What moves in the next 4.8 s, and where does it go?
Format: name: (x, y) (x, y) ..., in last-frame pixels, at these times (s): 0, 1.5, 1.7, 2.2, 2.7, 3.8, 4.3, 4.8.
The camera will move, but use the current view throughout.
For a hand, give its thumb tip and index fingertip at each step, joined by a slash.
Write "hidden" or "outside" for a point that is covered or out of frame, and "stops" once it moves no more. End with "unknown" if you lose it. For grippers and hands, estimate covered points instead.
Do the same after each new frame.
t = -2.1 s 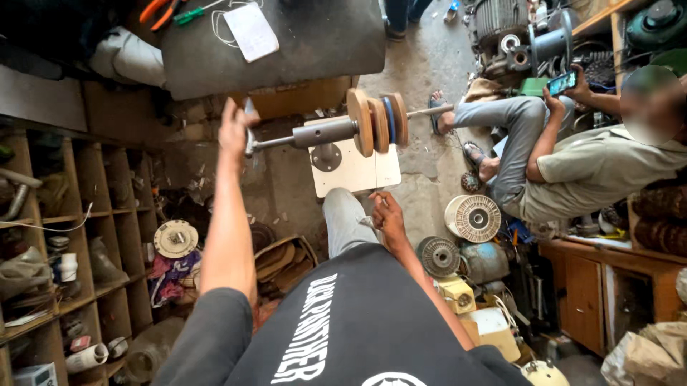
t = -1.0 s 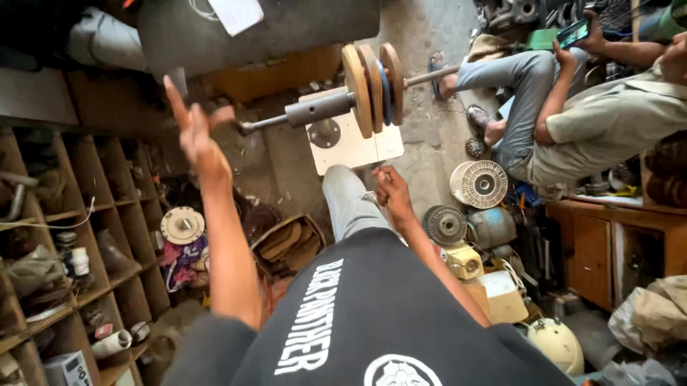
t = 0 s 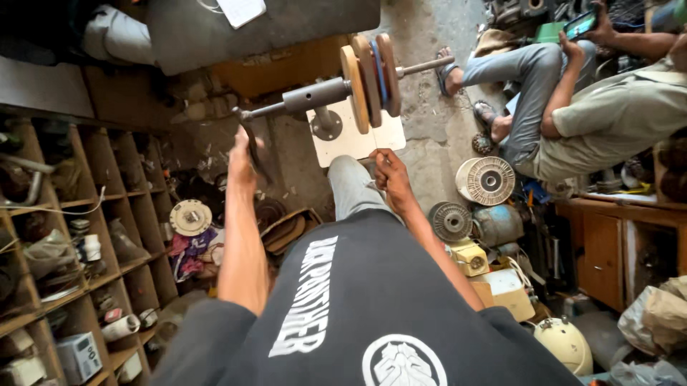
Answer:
left hand: (237, 128)/(243, 121) (240, 133)/(244, 124) (215, 127)/(206, 108) (240, 139)/(235, 123) (217, 89)/(206, 79) (214, 136)/(217, 127) (235, 116)/(238, 108) (198, 80)/(176, 61)
right hand: (378, 155)/(371, 157) (374, 159)/(369, 162) (380, 166)/(373, 168) stops

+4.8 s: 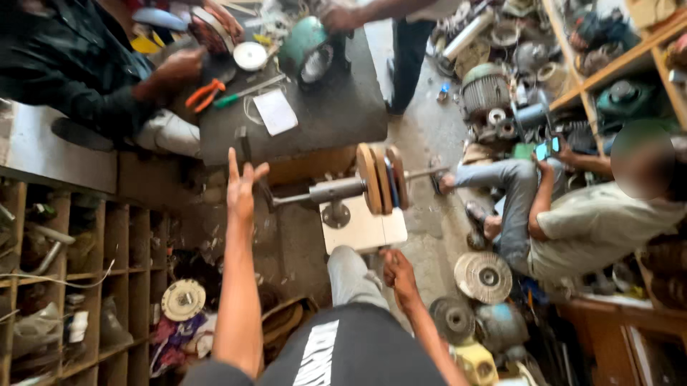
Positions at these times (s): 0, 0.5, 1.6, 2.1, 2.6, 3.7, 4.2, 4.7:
hand-cranked coil winder spindle with wooden discs: (377, 179) (380, 182) (379, 180) (378, 178) (377, 181) (383, 191) (397, 174) (399, 167)
left hand: (249, 170)/(231, 154) (252, 225)/(251, 205) (256, 177)/(246, 165) (235, 191)/(228, 169) (267, 224)/(281, 229) (388, 216)/(375, 194) (388, 181)/(385, 171) (390, 171)/(389, 164)
right hand: (388, 252)/(381, 253) (385, 256)/(379, 259) (388, 236)/(382, 238) (387, 245)/(381, 246) (389, 251)/(383, 253) (397, 327)/(395, 309) (437, 291)/(422, 279) (433, 176)/(428, 168)

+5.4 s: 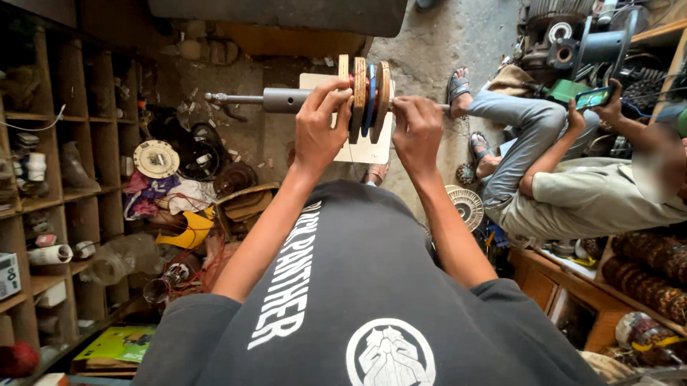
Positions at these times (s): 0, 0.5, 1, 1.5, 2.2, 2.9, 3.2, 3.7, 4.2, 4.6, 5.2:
left hand: (349, 102)/(349, 92) (347, 102)/(348, 93) (352, 99)/(353, 90) (352, 98)/(356, 90) (352, 100)/(356, 90) (353, 99)/(356, 91) (353, 102)/(356, 94) (351, 104)/(354, 96) (348, 111)/(350, 101) (346, 118)/(347, 107) (346, 130)/(350, 120)
right hand: (396, 110)/(395, 102) (397, 105)/(400, 87) (396, 92)/(403, 85) (398, 98)/(401, 93) (394, 100)/(404, 106) (396, 107)/(398, 98) (397, 100)/(405, 85) (398, 89)/(396, 84) (468, 56)/(462, 56) (525, 43)/(526, 43) (384, 80)/(384, 71)

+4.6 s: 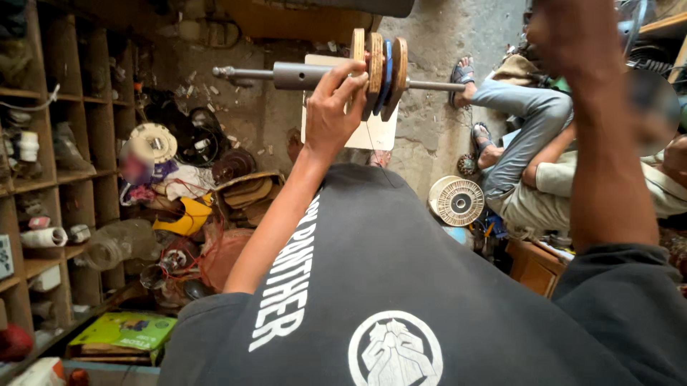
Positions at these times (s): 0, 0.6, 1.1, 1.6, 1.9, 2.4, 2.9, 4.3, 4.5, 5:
hand-cranked coil winder spindle with wooden discs: (375, 75) (379, 79) (371, 75) (377, 73) (375, 76) (370, 77) (350, 90) (376, 80) stops
thin copper wire: (370, 135) (370, 135) (371, 112) (373, 88) (369, 76) hidden hidden (370, 60) stops
left hand: (364, 90)/(366, 77) (364, 102)/(369, 90) (381, 93)/(382, 83) (368, 78)/(368, 66) (372, 90)/(351, 92) (362, 96)/(350, 114) (416, 97)/(404, 97) (350, 14)/(357, 50) (355, 45)/(364, 77) (372, 76)/(377, 102)
right hand: (554, 14)/(555, 15) (406, 50)/(406, 40) (376, 71)/(374, 57) (385, 92)/(396, 111) (387, 90)/(411, 121) (394, 79)/(436, 79) (367, 64)/(355, 66) (403, 55)/(394, 63) (428, 30)/(417, 50) outside/(355, 12)

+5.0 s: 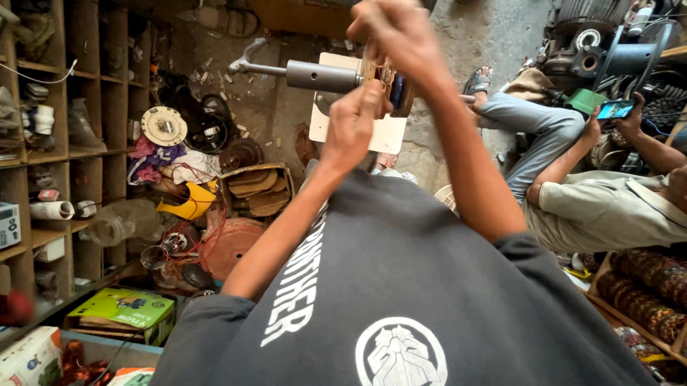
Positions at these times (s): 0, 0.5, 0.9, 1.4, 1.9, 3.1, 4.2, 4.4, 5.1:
hand-cranked coil winder spindle with wooden discs: (382, 86) (383, 82) (381, 83) (381, 79) (377, 77) (363, 90) (342, 46) (323, 32) hidden
thin copper wire: (380, 73) (375, 56) (392, 88) (411, 124) (366, 92) (378, 69) (333, 15) outside hidden
left hand: (378, 85)/(382, 110) (365, 48)/(371, 58) outside (335, 18)/(355, 26) (350, 87)/(363, 95) (377, 57)/(387, 53) (343, 55)/(358, 42) (341, 45)/(354, 32) (366, 88)/(373, 64)
right hand: (375, 5)/(368, 19) (376, 85)/(385, 61) (369, 85)/(380, 76) (393, 90)/(393, 85) (404, 43)/(425, 49) (388, 73)/(386, 65) (329, 14)/(328, 6) outside outside

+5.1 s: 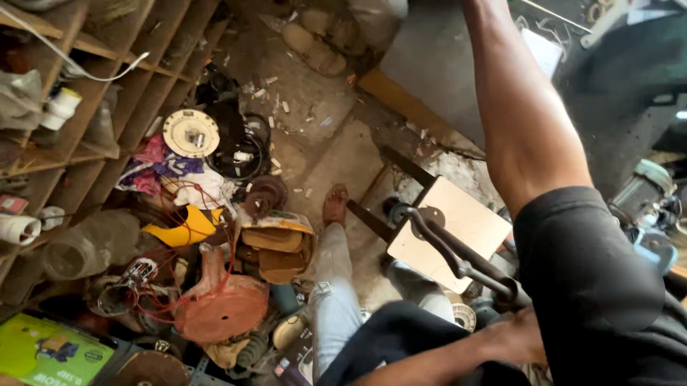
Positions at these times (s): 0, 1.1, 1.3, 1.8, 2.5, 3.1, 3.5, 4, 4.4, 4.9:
left hand: (592, 361)/(595, 325) outside outside outside outside outside outside outside outside outside
right hand: (470, 23)/(490, 7) outside outside outside outside outside outside outside outside outside

